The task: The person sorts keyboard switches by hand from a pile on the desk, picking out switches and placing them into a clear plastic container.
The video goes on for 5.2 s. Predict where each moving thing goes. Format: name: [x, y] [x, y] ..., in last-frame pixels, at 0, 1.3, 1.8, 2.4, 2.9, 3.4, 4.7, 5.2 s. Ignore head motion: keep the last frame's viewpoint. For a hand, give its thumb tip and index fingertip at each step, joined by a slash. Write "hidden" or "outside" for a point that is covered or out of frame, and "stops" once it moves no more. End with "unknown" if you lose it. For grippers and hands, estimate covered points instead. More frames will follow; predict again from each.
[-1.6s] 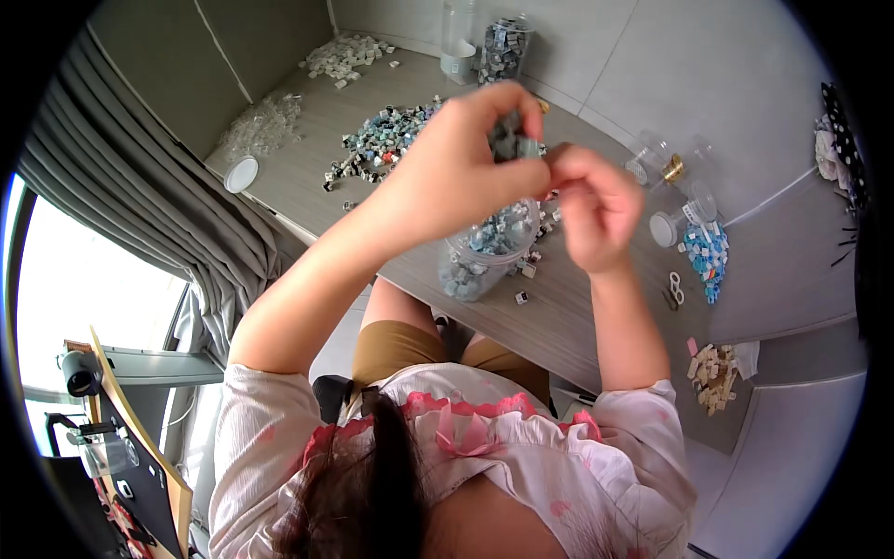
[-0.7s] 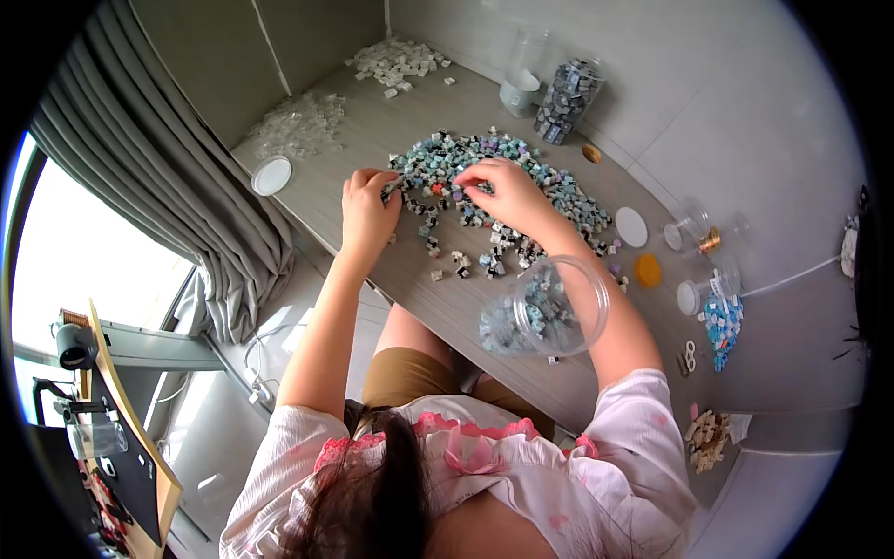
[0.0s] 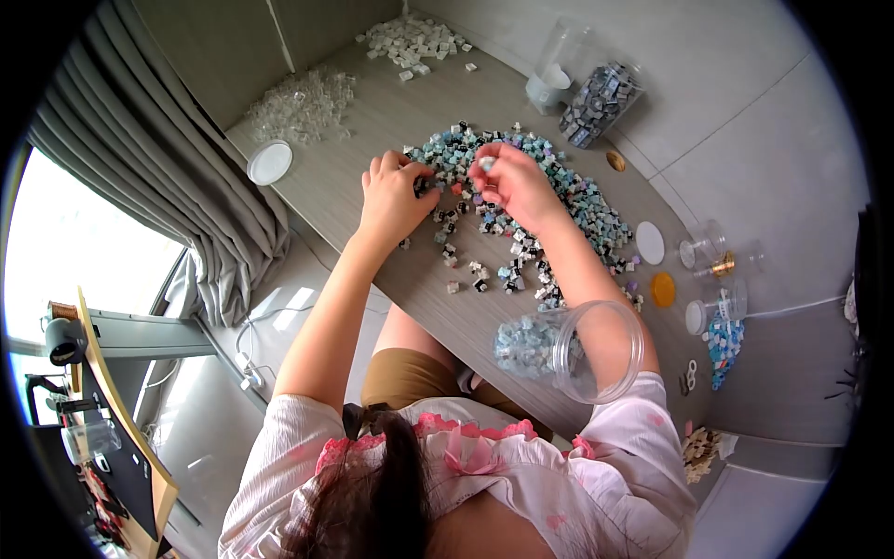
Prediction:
handful of blue keyboard switches: [420, 184] hidden [405, 155] [392, 139] [382, 125] hidden hidden [400, 127]
handful of blue keyboard switches: [487, 165] [467, 151] [482, 135] [485, 139] [487, 143] hidden hidden hidden
left hand: [432, 192]/[427, 175] [413, 171]/[416, 158] [406, 160]/[407, 152] [410, 156]/[409, 145] [380, 105]/[396, 105] [416, 145]/[412, 134] [428, 140]/[413, 134] [393, 97]/[410, 116]
right hand: [484, 166]/[473, 160] [459, 164]/[460, 154] [480, 117]/[466, 136] [457, 162]/[463, 156] [475, 119]/[464, 133] [438, 153]/[437, 138] [455, 104]/[455, 115] [461, 129]/[469, 128]

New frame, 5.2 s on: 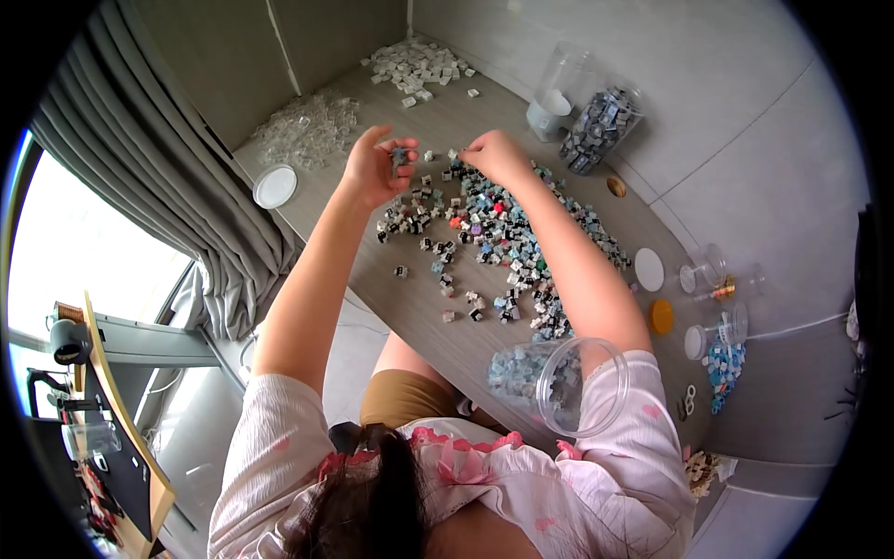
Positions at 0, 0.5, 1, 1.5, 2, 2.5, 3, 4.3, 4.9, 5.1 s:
clear plastic jar with light blue switches: [556, 382] [556, 382] [556, 382] [556, 382] [556, 382] [556, 382] [556, 382] [576, 450] [634, 461] [628, 459]
handful of blue keyboard switches: [400, 157] [404, 165] [408, 175] [402, 189] [445, 200] [530, 225] [649, 342] hidden hidden hidden
handful of blue keyboard switches: hidden [470, 143] [506, 164] [551, 194] [603, 235] [590, 409] hidden hidden hidden hidden
left hand: [393, 126]/[410, 146] [436, 200]/[431, 189] [391, 152]/[414, 164] [398, 162]/[416, 174] [442, 215]/[433, 204] [529, 187]/[542, 206] [645, 368]/[653, 349] [566, 504]/[602, 423] [607, 503]/[656, 429] [576, 399]/[586, 384]
right hand: [461, 157]/[469, 156] [467, 132]/[467, 150] [478, 164]/[473, 171] [458, 179]/[474, 181] [609, 197]/[606, 219] [564, 405]/[575, 403] [585, 404]/[590, 393] [687, 338]/[692, 324] [636, 342]/[633, 331] [621, 338]/[623, 326]

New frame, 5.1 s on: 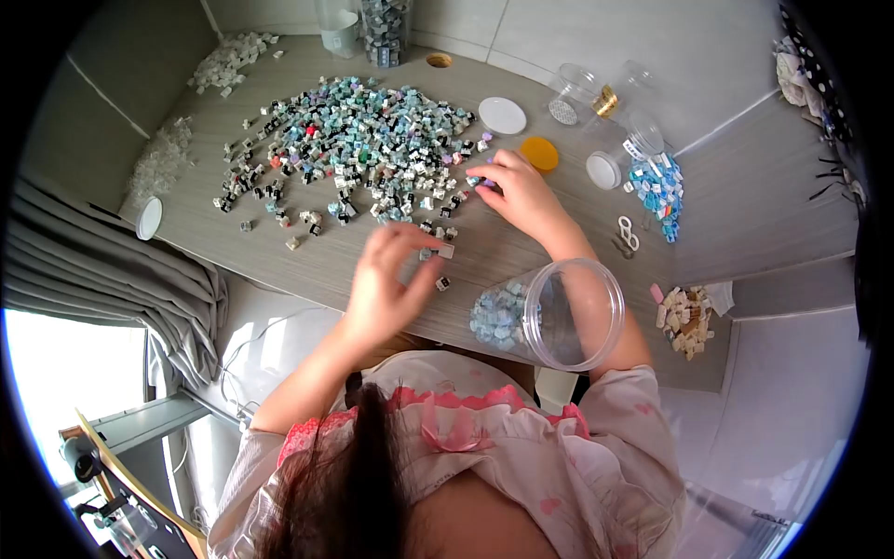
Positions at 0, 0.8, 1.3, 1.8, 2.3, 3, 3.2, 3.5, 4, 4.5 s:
handful of blue keyboard switches: hidden hidden [346, 225] [397, 220] [339, 214] [383, 213] [349, 205] [332, 199] [373, 215] [349, 208]
handful of blue keyboard switches: hidden hidden hidden [485, 223] [430, 253] hidden hidden hidden [457, 154] [516, 161]
left hand: [432, 265]/[432, 242] [393, 234]/[391, 220] [351, 213]/[365, 209] [401, 226]/[410, 210] [329, 189]/[348, 193] [388, 218]/[381, 207] [350, 185]/[362, 186] [328, 180]/[340, 179] [381, 224]/[377, 209] [337, 186]/[348, 189]
right hand: [482, 187]/[476, 173] [447, 252]/[443, 242] [444, 248]/[442, 236] [468, 218]/[452, 208] [440, 263]/[430, 250] [428, 206]/[421, 191] [426, 202]/[423, 183] [406, 190]/[420, 183] [446, 136]/[439, 151] [510, 131]/[494, 126]

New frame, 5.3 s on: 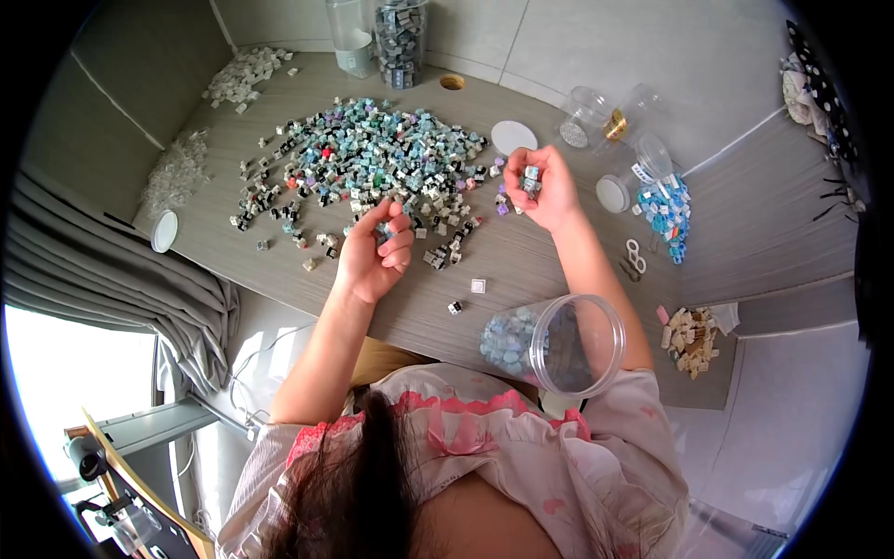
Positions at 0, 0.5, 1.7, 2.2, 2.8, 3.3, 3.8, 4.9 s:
handful of blue keyboard switches: [383, 231] hidden [373, 166] [377, 169] [383, 174] [484, 213] hidden hidden
handful of blue keyboard switches: [531, 182] hidden hidden hidden [519, 155] [615, 337] hidden hidden
left hand: [383, 205]/[392, 208] [406, 176]/[401, 170] [399, 171]/[396, 168] [406, 184]/[407, 172] [374, 158]/[394, 161] [481, 153]/[493, 178] [653, 344]/[678, 322] [442, 171]/[445, 164]
right hand: [526, 157]/[523, 170] [471, 177]/[480, 177] [426, 161]/[438, 158] [442, 173]/[452, 170] [523, 124]/[511, 134] [569, 332]/[590, 329] [640, 347]/[625, 329] [469, 182]/[471, 181]

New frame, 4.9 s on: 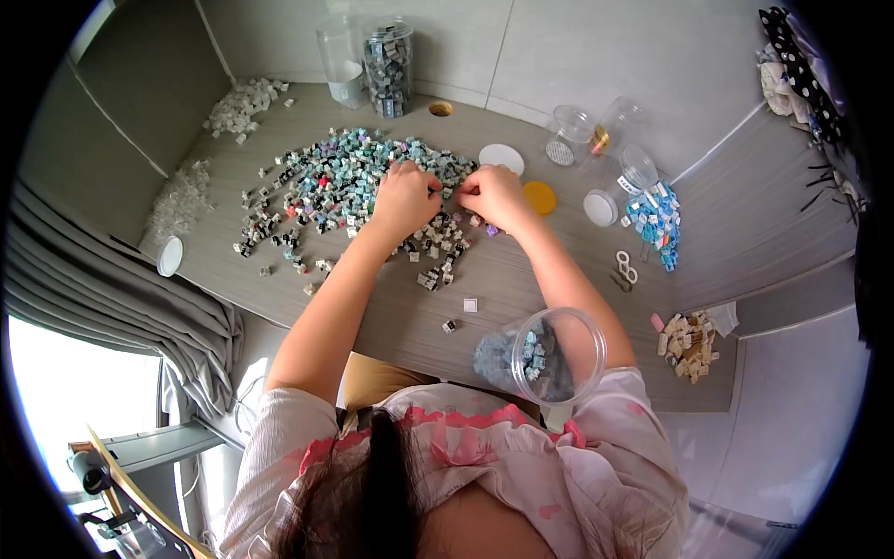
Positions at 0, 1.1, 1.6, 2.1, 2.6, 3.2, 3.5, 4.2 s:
handful of blue keyboard switches: hidden hidden hidden [390, 172] [402, 171] [415, 171] hidden hidden
left hand: [433, 196]/[435, 189] [432, 202]/[423, 195] [439, 209]/[428, 199] [381, 157]/[398, 164] [435, 190]/[422, 185] [416, 155]/[423, 169] [435, 164]/[437, 166] [427, 162]/[423, 167]
right hand: [458, 205]/[461, 204] [448, 195]/[456, 191] [453, 160]/[449, 169] [440, 192]/[444, 179] [496, 140]/[486, 152] [460, 189]/[465, 180] [493, 145]/[476, 159] [455, 181]/[456, 172]

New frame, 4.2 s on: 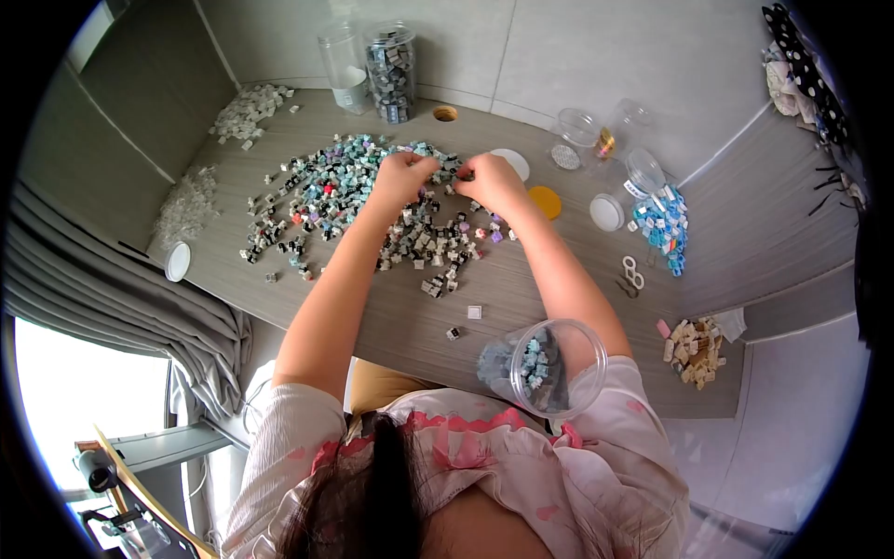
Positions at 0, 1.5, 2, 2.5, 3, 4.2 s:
handful of blue keyboard switches: hidden [395, 163] [410, 175] [431, 194] [465, 225] hidden
handful of blue keyboard switches: hidden hidden [487, 154] [583, 174] [555, 386] hidden
left hand: [430, 169]/[427, 173] [394, 133]/[409, 147] [433, 178]/[424, 170] [423, 162]/[421, 169] [463, 168]/[473, 196] [411, 158]/[411, 143]
right hand: [459, 187]/[461, 178] [469, 169]/[471, 162] [475, 125]/[470, 142] [583, 121]/[589, 162] [535, 385]/[545, 379] [445, 161]/[435, 149]

